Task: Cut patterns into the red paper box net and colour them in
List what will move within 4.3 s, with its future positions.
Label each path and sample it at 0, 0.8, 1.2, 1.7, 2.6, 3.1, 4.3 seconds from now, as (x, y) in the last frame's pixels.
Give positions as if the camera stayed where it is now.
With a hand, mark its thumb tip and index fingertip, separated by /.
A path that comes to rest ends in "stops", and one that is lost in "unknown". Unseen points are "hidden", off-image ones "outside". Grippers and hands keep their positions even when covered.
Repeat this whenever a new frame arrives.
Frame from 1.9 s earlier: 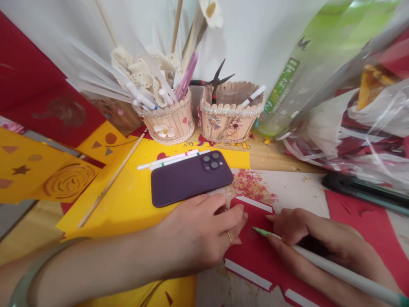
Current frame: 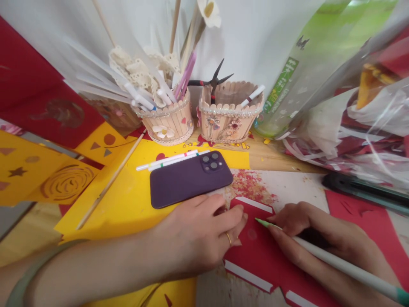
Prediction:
white marker pen with green tip: (332, 260) (333, 261) (336, 264) (338, 266) (339, 267) (339, 269) (343, 271)
right hand: (270, 228)/(288, 245) (273, 228)/(291, 247) (274, 229)/(298, 251) (274, 230)/(300, 253) (274, 231)/(302, 254) (274, 232)/(302, 255) (279, 233)/(310, 258)

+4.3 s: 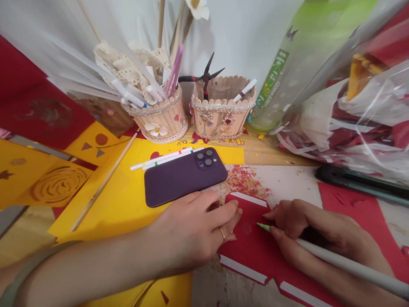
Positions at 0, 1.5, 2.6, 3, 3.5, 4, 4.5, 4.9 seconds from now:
white marker pen with green tip: (334, 259) (339, 259) (341, 258) (339, 257) (339, 258) (392, 223) outside hidden
left hand: (238, 232)/(237, 215) (238, 233)/(239, 216) (242, 246)/(240, 239) (241, 248)/(242, 241) (243, 247)/(245, 239) outside/(253, 304) unknown
right hand: (272, 225)/(302, 249) (277, 224)/(305, 247) (278, 228)/(299, 248) (272, 227)/(295, 247) (272, 228)/(296, 248) (309, 188)/(339, 218) (315, 195)/(332, 213) (386, 225)/(335, 259)

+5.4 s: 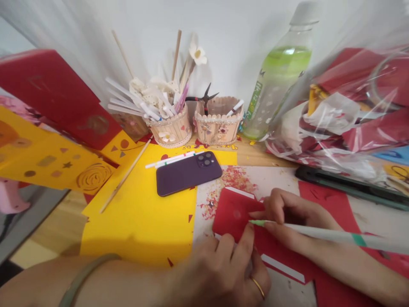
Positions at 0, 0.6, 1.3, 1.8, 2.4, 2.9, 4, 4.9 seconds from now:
white marker pen with green tip: (327, 235) (310, 244) (309, 243) (310, 243) (311, 244) (309, 239) (311, 237) (311, 236)
right hand: (263, 220)/(286, 231) (259, 220)/(278, 235) (259, 221)/(278, 236) (258, 220)/(280, 236) (262, 222)/(284, 236) (256, 224)/(274, 236) (260, 218)/(283, 231) (260, 219)/(280, 234)

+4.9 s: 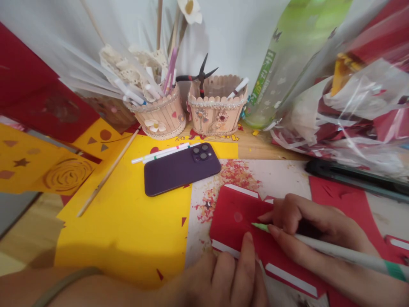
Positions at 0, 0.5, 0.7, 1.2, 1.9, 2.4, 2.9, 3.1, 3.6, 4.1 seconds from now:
white marker pen with green tip: (335, 250) (336, 251) (345, 233) (337, 256) (327, 263) (326, 264) (324, 262) (322, 260) (321, 261) (324, 262)
left hand: (253, 278)/(253, 264) (248, 273)/(251, 261) (248, 280)/(251, 263) (254, 289)/(245, 265) (256, 292)/(244, 265) (256, 289)/(245, 265) (255, 288)/(245, 264) (252, 287)/(243, 266) (253, 286)/(245, 267) (250, 287)/(245, 263)
right hand: (266, 224)/(293, 243) (270, 227)/(299, 244) (281, 208)/(304, 226) (270, 224)/(301, 244) (261, 236)/(285, 256) (260, 236)/(287, 259) (260, 235)/(285, 256) (257, 237)/(278, 252) (260, 236)/(284, 258) (265, 238)/(290, 260)

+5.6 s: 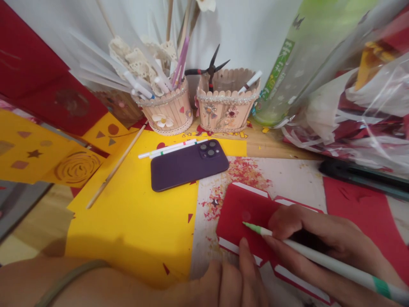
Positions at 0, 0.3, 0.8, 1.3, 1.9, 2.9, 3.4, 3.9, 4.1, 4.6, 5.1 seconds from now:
white marker pen with green tip: (326, 261) (326, 261) (325, 265) (327, 268) (329, 263) (348, 230) (334, 242) (320, 253) (317, 250) (313, 251) (312, 252)
right hand: (268, 236)/(281, 253) (266, 234)/(278, 249) (265, 240)/(278, 254) (270, 243)/(286, 259) (271, 236)/(286, 252) (305, 204)/(314, 224) unknown

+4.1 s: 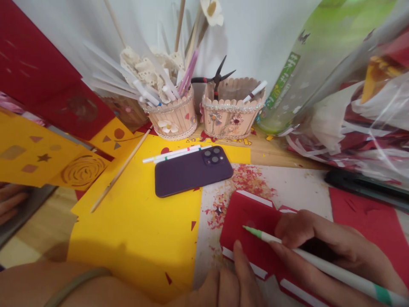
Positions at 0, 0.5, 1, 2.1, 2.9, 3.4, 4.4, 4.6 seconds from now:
white marker pen with green tip: (325, 267) (321, 267) (320, 268) (316, 269) (320, 269) (323, 270) (325, 267) (328, 258)
left hand: (247, 277)/(241, 260) (247, 278)/(242, 262) (247, 279)/(241, 263) (259, 289)/(246, 260) (257, 290)/(248, 263) (262, 293)/(246, 258) (258, 285)/(245, 262) (261, 290)/(243, 264)
right hand: (272, 241)/(290, 259) (269, 243)/(285, 260) (269, 243)/(284, 261) (266, 248)/(281, 264) (268, 248)/(288, 265) (269, 247)/(290, 264) (269, 246)/(293, 264) (274, 239)/(298, 255)

